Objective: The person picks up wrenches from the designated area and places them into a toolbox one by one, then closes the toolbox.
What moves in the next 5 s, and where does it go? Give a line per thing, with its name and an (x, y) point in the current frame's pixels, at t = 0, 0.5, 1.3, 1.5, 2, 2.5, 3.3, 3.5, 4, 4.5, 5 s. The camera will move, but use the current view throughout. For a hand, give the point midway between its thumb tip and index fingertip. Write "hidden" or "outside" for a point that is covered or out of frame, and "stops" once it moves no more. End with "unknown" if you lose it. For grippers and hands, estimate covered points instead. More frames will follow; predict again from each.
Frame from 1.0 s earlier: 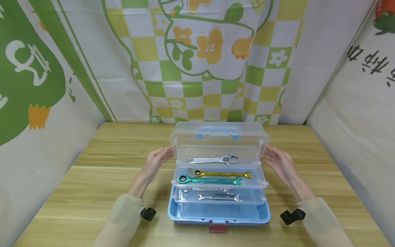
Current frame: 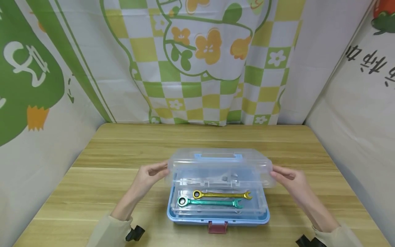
left hand: (165, 166) (165, 181) (167, 196) (167, 196) (168, 191) stops
right hand: (263, 168) (262, 184) (261, 200) (260, 200) (261, 200) (255, 195) (219, 219) (216, 221) (214, 217) stops

